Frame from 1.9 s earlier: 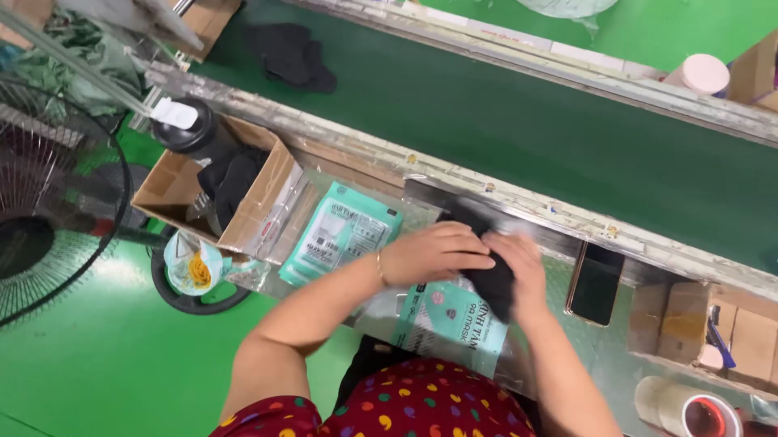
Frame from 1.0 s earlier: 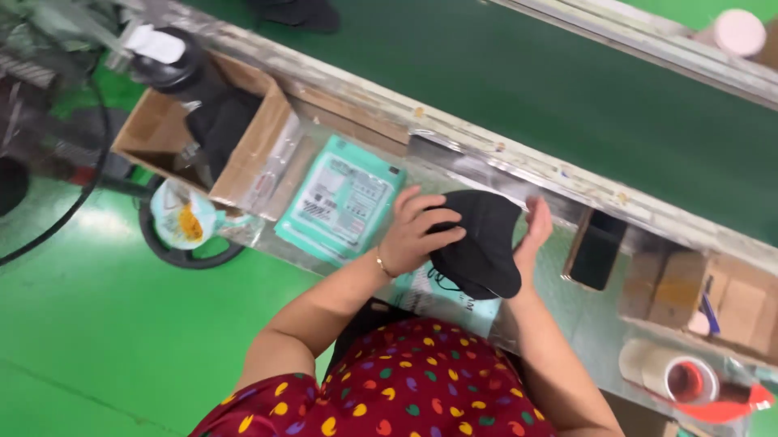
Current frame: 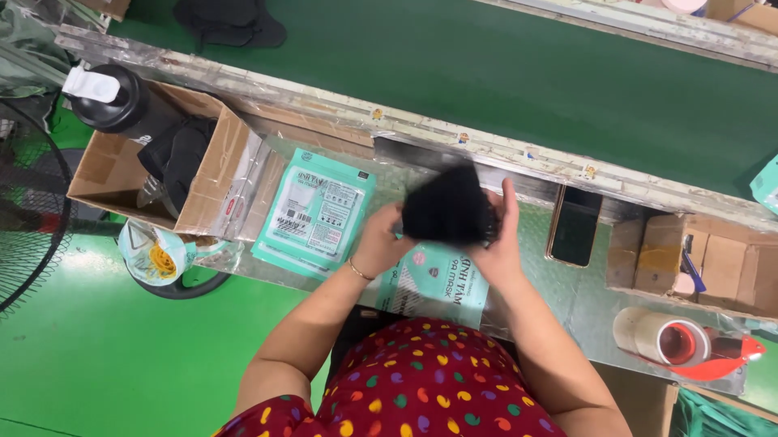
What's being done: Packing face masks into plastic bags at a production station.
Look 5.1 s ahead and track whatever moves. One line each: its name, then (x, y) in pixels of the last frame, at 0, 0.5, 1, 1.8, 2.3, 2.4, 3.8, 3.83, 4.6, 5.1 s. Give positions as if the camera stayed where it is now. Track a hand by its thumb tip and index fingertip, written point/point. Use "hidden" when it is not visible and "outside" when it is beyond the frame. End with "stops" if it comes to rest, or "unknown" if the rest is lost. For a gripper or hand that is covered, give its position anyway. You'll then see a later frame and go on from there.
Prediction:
stack of black face masks: (447, 209) (440, 190) (440, 204) (439, 210) (417, 228) (431, 225) (473, 229) (468, 228) (412, 247) (415, 261)
teal printed plastic bag: (315, 214) (315, 214) (315, 214) (349, 193) (350, 179) (342, 188) (400, 228) (397, 228) (402, 237) (409, 257)
left hand: (420, 232)/(421, 215) (430, 226)/(425, 204) (431, 241)/(421, 205) (354, 188)/(355, 172) (348, 165)/(345, 153) (342, 169)/(337, 158) (431, 213)/(427, 198) (429, 205)/(425, 200) (428, 209)/(414, 196) (434, 235)/(423, 228)
right hand: (455, 238)/(509, 184) (469, 226)/(495, 181) (463, 239)/(484, 195) (437, 237)/(436, 218) (428, 257)/(428, 239) (435, 253)/(440, 237) (441, 251)/(442, 231) (440, 252)/(440, 235) (437, 251)/(442, 238) (441, 243)/(439, 233)

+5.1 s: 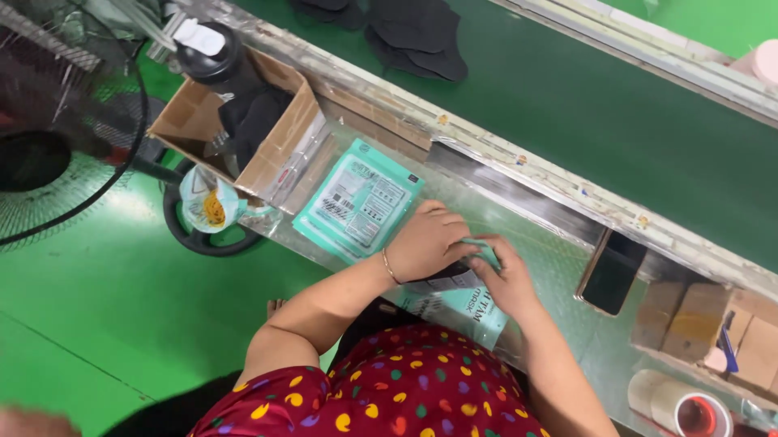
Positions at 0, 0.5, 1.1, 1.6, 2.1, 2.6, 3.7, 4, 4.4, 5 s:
stack of black face masks: (416, 39) (416, 39) (403, 34) (465, 94) (479, 252) (487, 275) (494, 255) (504, 245) (483, 241) (448, 288)
teal printed plastic bag: (359, 203) (359, 203) (359, 203) (359, 203) (359, 203) (359, 203) (407, 231) (425, 219) (428, 243) (449, 285)
left hand: (473, 251)/(464, 242) (461, 249)/(449, 237) (444, 98)/(431, 46) (451, 129)/(456, 114) (458, 289)/(463, 214) (445, 280)/(467, 226) (431, 232)/(440, 227) (452, 256)/(463, 249) (457, 214)/(453, 216) (479, 260)/(476, 251)
right hand: (474, 260)/(475, 250) (485, 268)/(493, 266) (548, 277)/(546, 269) (496, 268)/(528, 245) (474, 278)/(525, 229) (479, 281)/(480, 253) (482, 268)/(491, 247) (473, 259)/(483, 238) (474, 261)/(474, 245) (483, 264)/(485, 258)

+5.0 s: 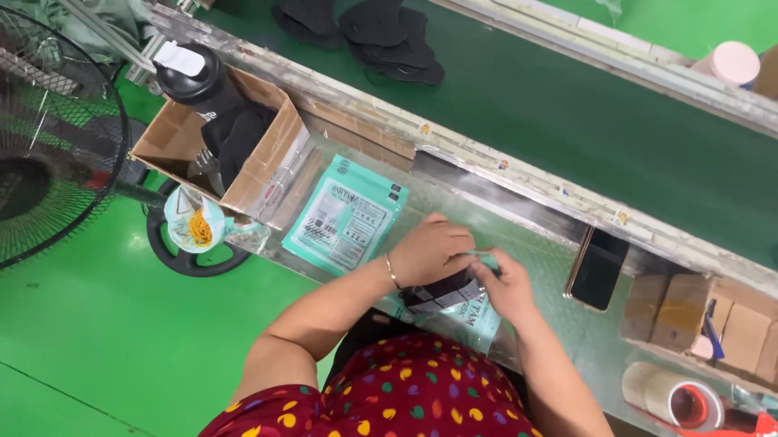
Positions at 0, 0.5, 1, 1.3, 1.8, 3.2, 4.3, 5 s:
stack of black face masks: (440, 289) (465, 279) hidden hidden hidden hidden hidden hidden
stack of black face masks: (391, 41) (391, 41) (391, 41) (391, 41) (380, 41) (496, 259) (457, 268) (458, 290)
teal printed plastic bag: (440, 284) (590, 270) hidden hidden hidden hidden hidden hidden
teal printed plastic bag: (345, 217) (345, 217) (345, 217) (345, 217) (345, 217) (347, 214) (447, 249) (473, 283)
left hand: (469, 259)/(465, 251) (464, 242)/(469, 233) (466, 245)/(472, 227) (439, 146)/(438, 108) (385, 77)/(383, 67) (366, 197)/(356, 189) (464, 240)/(464, 242) (480, 259)/(470, 251)
right hand: (473, 264)/(475, 257) (504, 275)/(512, 276) (585, 253)/(584, 249) (448, 263)/(449, 258) (457, 266)/(460, 255) (479, 269)/(484, 248) (463, 284)/(459, 274) (475, 267)/(478, 261)

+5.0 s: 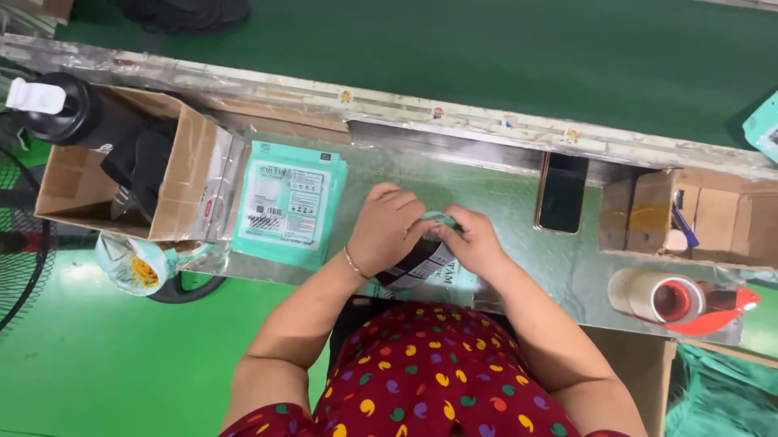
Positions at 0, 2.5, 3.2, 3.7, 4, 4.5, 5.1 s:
stack of black face masks: (185, 13) (185, 13) (268, 10) (381, 160) (394, 212) (402, 215) (410, 224)
right hand: (436, 227)/(437, 221) (422, 223)/(422, 218) (423, 234)/(422, 227) (427, 212)/(459, 172) (425, 238)/(449, 177) (421, 249)/(454, 172) (424, 246)/(452, 182)

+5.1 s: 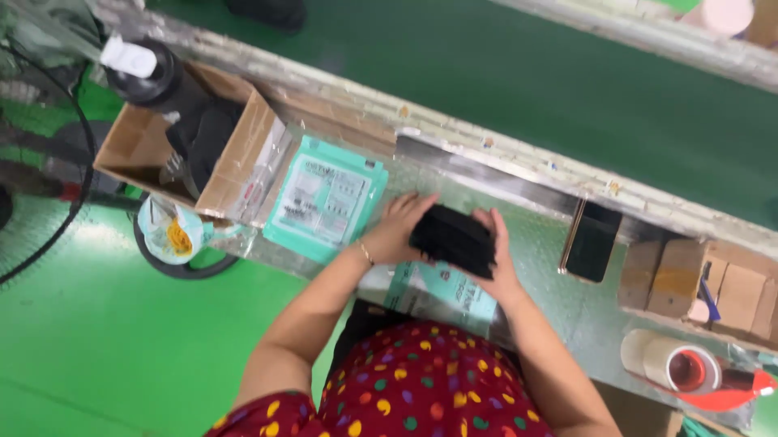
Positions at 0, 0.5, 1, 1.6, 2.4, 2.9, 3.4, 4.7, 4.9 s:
stack of black face masks: (455, 240) (461, 250) (477, 226) (486, 226) (426, 256) (447, 261) outside hidden hidden
stack of black face masks: (265, 12) (265, 12) (265, 12) (265, 12) (265, 12) (265, 12) (265, 12) (424, 90) (487, 217)
teal printed plastic bag: (326, 199) (326, 199) (328, 197) (399, 224) (427, 248) (451, 259) outside hidden hidden
left hand: (431, 267)/(438, 194) (416, 243)/(429, 208) (364, 177)/(357, 169) (431, 231)/(439, 217) (439, 211)/(433, 207) (455, 234)/(450, 228) (423, 212)/(428, 195) (409, 128)/(426, 109) (450, 239)/(468, 204)
right hand: (452, 266)/(494, 211) (467, 257)/(466, 228) (463, 253)/(462, 234) (446, 249)/(446, 232) (453, 258)/(452, 251) (466, 250)/(474, 249) (722, 269)/(722, 261) (464, 239)/(497, 204) (472, 241)/(491, 214)

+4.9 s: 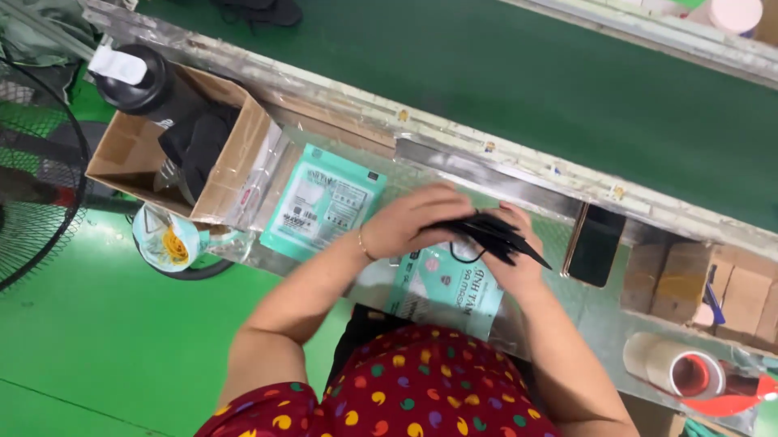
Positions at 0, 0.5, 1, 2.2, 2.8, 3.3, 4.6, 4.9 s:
stack of black face masks: (489, 235) (459, 239) (472, 253) (467, 240) (434, 264) (434, 269) hidden hidden
teal printed plastic bag: (322, 205) (322, 205) (323, 209) (402, 244) (421, 252) (439, 269) hidden hidden
left hand: (450, 240)/(468, 205) (439, 253)/(434, 185) (372, 185)/(375, 174) (434, 211)/(428, 206) (456, 230)/(454, 226) (458, 238)/(450, 232) (435, 203)/(437, 182) (391, 94)/(377, 55)
right hand: (472, 241)/(491, 214) (452, 260)/(468, 224) (467, 246)/(464, 221) (449, 257)/(451, 229) (445, 272)/(443, 260) (462, 244)/(461, 239) (577, 224)/(576, 220) (447, 256)/(450, 237)

